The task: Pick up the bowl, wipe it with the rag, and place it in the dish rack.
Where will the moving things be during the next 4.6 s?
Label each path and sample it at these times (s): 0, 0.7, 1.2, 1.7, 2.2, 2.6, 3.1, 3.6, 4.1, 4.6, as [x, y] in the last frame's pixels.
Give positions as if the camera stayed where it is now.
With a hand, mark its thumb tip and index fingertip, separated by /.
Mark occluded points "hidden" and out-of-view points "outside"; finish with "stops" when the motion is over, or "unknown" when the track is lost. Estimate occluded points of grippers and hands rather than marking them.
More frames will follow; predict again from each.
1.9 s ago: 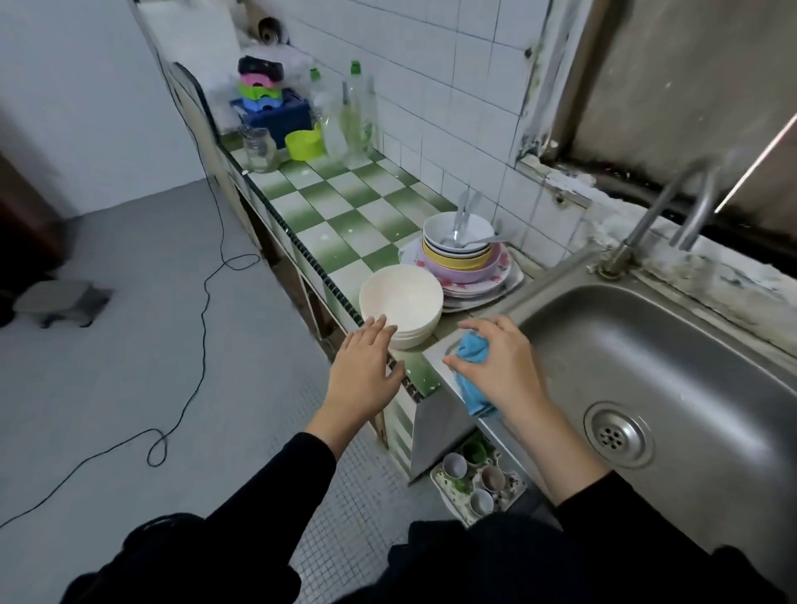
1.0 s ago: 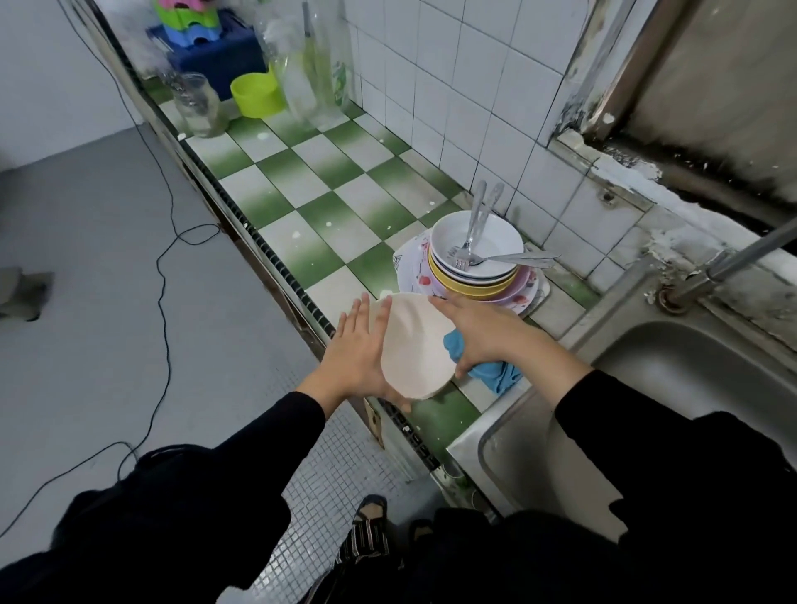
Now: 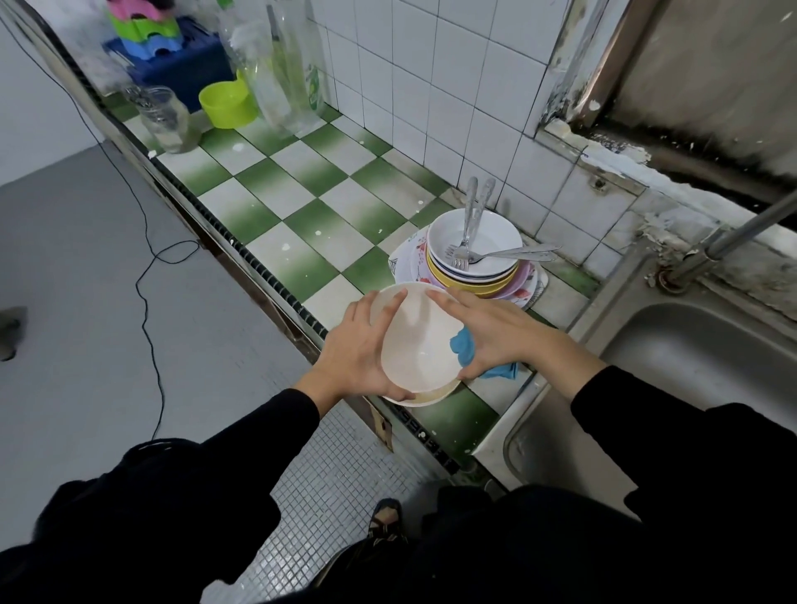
white bowl: [417, 340] [409, 306] [413, 290] [424, 276] [417, 286] [430, 295] [403, 272] [402, 276] [416, 286] [422, 289]
blue rag: [479, 355] [481, 329] [494, 338] [502, 332] [476, 287] [398, 329] [387, 324] [408, 306] [397, 285] [373, 324]
left hand: [416, 395]/[402, 291] [399, 366]/[385, 258] [391, 362]/[406, 265] [435, 324]/[440, 252] [404, 265]/[411, 221] [387, 245]/[407, 205] [318, 207]/[347, 181] [303, 215]/[334, 175] [322, 217]/[359, 180] [313, 214]/[353, 189]
right hand: [457, 375]/[428, 286] [453, 325]/[448, 255] [465, 328]/[467, 248] [468, 319]/[484, 231] [478, 240]/[503, 225] [369, 316]/[355, 277] [397, 331]/[363, 315] [404, 306]/[373, 282] [370, 310]/[348, 235] [351, 335]/[324, 281]

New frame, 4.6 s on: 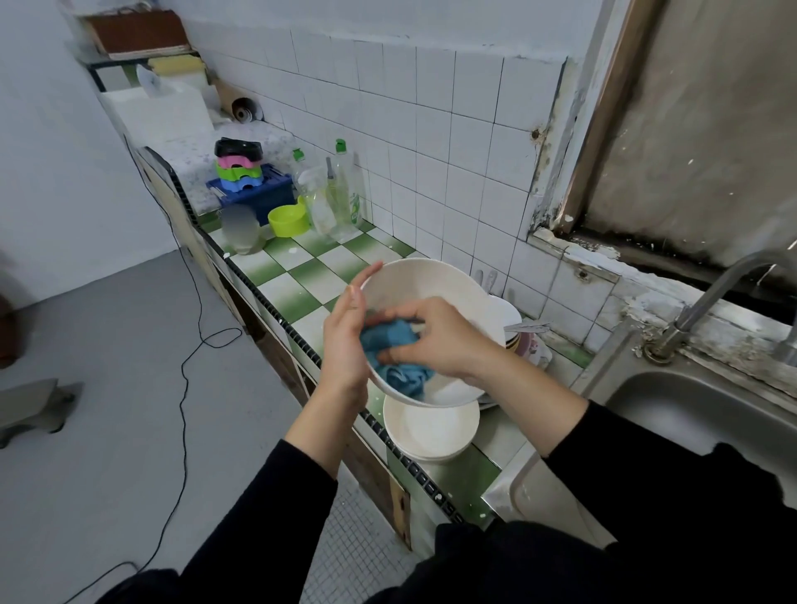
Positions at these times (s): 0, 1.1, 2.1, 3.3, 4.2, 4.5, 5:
white bowl: [431, 333] [431, 351] [418, 361] [403, 362] [404, 350] [399, 343] [397, 349]
blue rag: [396, 357] [432, 351] [378, 339] [383, 320] [365, 334] [383, 375] [395, 308]
left hand: [361, 278]/[386, 264] [365, 303]/[386, 287] [341, 310]/[367, 294] [308, 293]/[348, 285] [328, 295]/[355, 280] [313, 283]/[347, 271] [312, 287]/[349, 286]
right hand: [379, 364]/[363, 326] [416, 348]/[395, 323] [374, 328]/[371, 295] [388, 309]/[352, 290] [365, 321]/[356, 293] [372, 378]/[338, 365] [393, 307]/[358, 305]

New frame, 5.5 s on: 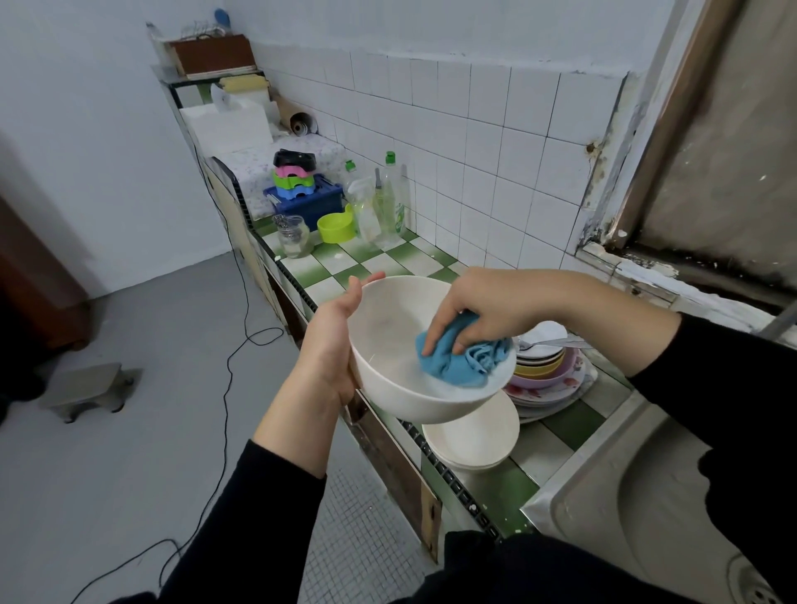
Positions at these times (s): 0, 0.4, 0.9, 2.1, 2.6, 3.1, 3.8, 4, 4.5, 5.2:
white bowl: [430, 347] [422, 351] [422, 348] [443, 350] [435, 363] [455, 382] [472, 359] [463, 359] [514, 351] [511, 351]
blue rag: [461, 351] [432, 360] [423, 348] [423, 345] [392, 373] [417, 348] [442, 380] [476, 381] [547, 257] [541, 263]
left hand: [356, 276]/[387, 271] [354, 281]/[385, 275] [347, 283]/[381, 277] [366, 290]/[396, 279] [353, 307]/[382, 295] [390, 313]/[409, 305] [401, 296]/[431, 287] [396, 298]/[427, 295] [473, 328]/[465, 285] [484, 297]/[490, 285]
right hand: [448, 338]/[415, 339] [432, 381]/[402, 351] [407, 352]/[385, 341] [415, 352]/[394, 342] [400, 397]/[373, 392] [415, 364]/[400, 349] [431, 398]/[422, 382] [487, 429]/[465, 389] [570, 301]/[548, 256] [516, 267]/[512, 255]

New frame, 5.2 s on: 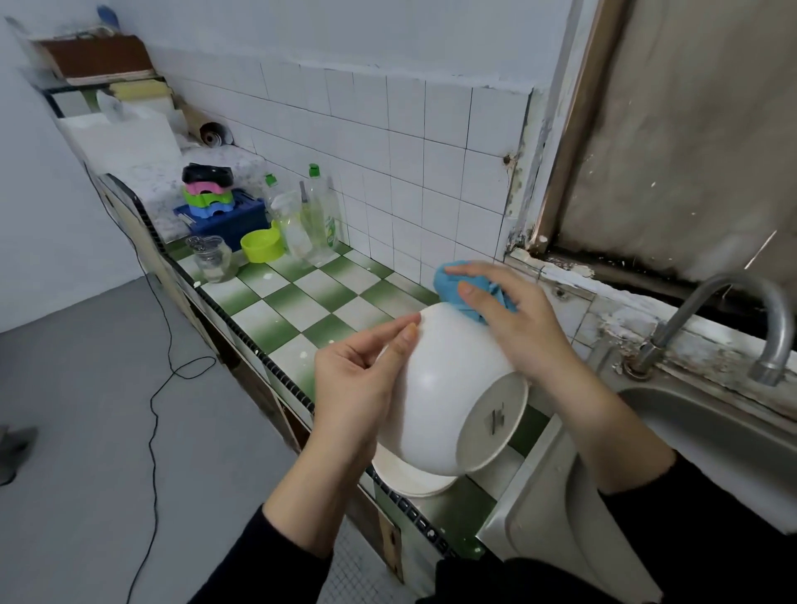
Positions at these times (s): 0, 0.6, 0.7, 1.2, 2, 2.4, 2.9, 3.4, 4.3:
white bowl: [448, 389] [435, 370] [453, 357] [446, 290] [446, 297] [459, 305] [457, 350] [518, 362] [556, 408]
blue rag: [470, 290] [440, 346] [487, 292] [524, 268] [478, 337] [525, 360] [543, 317] [586, 316] [572, 321]
left hand: [415, 332]/[420, 319] [405, 319]/[407, 303] [406, 309]/[408, 295] [384, 244]/[379, 238] [384, 282]/[391, 285] [403, 303]/[414, 297] [401, 284]/[403, 276] [484, 316]/[477, 297] [503, 346]/[507, 334]
right hand: [445, 296]/[439, 284] [434, 347]/[418, 303] [465, 293]/[453, 257] [516, 268]/[534, 207] [451, 356]/[451, 315] [520, 352]/[561, 314] [534, 311]/[545, 274] [576, 306]/[584, 274] [566, 313]/[555, 287]

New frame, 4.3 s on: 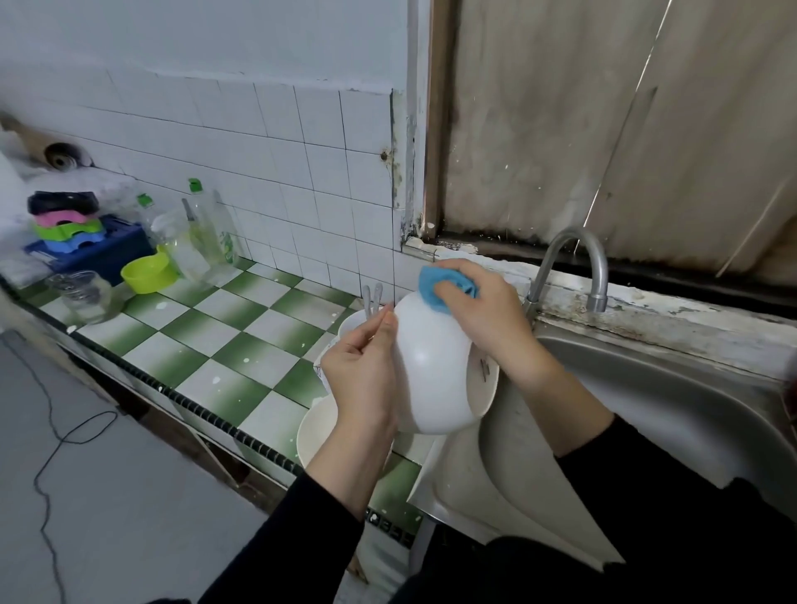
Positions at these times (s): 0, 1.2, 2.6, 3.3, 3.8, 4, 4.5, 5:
white bowl: [442, 362] [405, 297] [400, 347] [420, 343] [399, 357] [408, 358] [400, 377] [387, 359]
blue rag: [445, 286] [456, 331] [454, 333] [372, 346] [391, 418] [365, 393] [401, 346] [411, 367]
left hand: [391, 319]/[392, 308] [345, 263]/[329, 243] [368, 298]/[338, 269] [357, 318]/[361, 274] [317, 310]/[339, 278] [324, 308]/[342, 277] [328, 312]/[359, 296] [313, 309]/[336, 289]
right hand: [438, 280]/[428, 260] [429, 337]/[450, 290] [438, 320]/[438, 296] [366, 307]/[355, 282] [366, 429]/[338, 411] [327, 385]/[317, 358] [418, 372]/[391, 385] [405, 371]/[378, 369]

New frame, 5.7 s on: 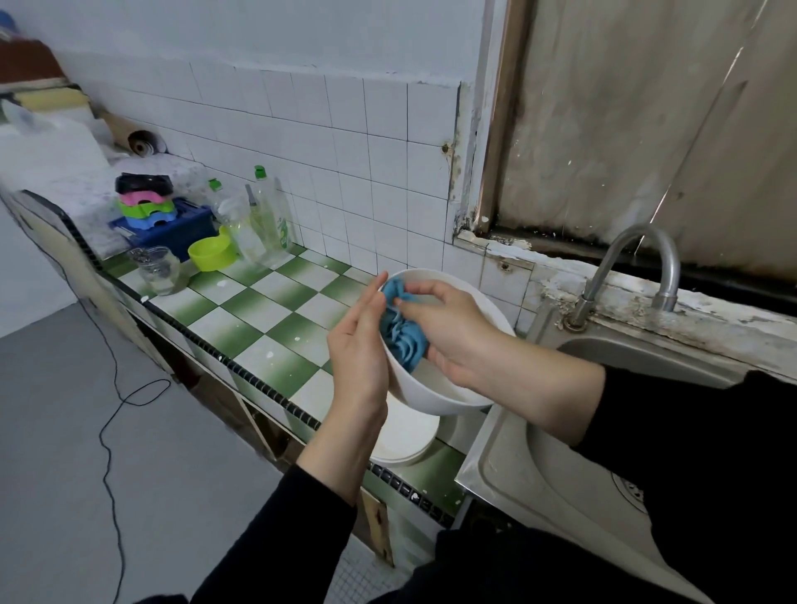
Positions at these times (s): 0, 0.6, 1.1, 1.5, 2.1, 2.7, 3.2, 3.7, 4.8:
white bowl: [445, 341] [407, 349] [508, 371] outside outside outside outside outside outside
blue rag: [401, 328] [398, 387] [736, 409] outside outside outside hidden outside outside
left hand: [377, 300]/[387, 276] [343, 295]/[357, 280] [441, 326]/[445, 313] [697, 393]/[734, 398] outside outside outside outside outside
right hand: [391, 304]/[394, 291] [392, 391]/[365, 392] [729, 321]/[727, 329] outside outside outside unknown

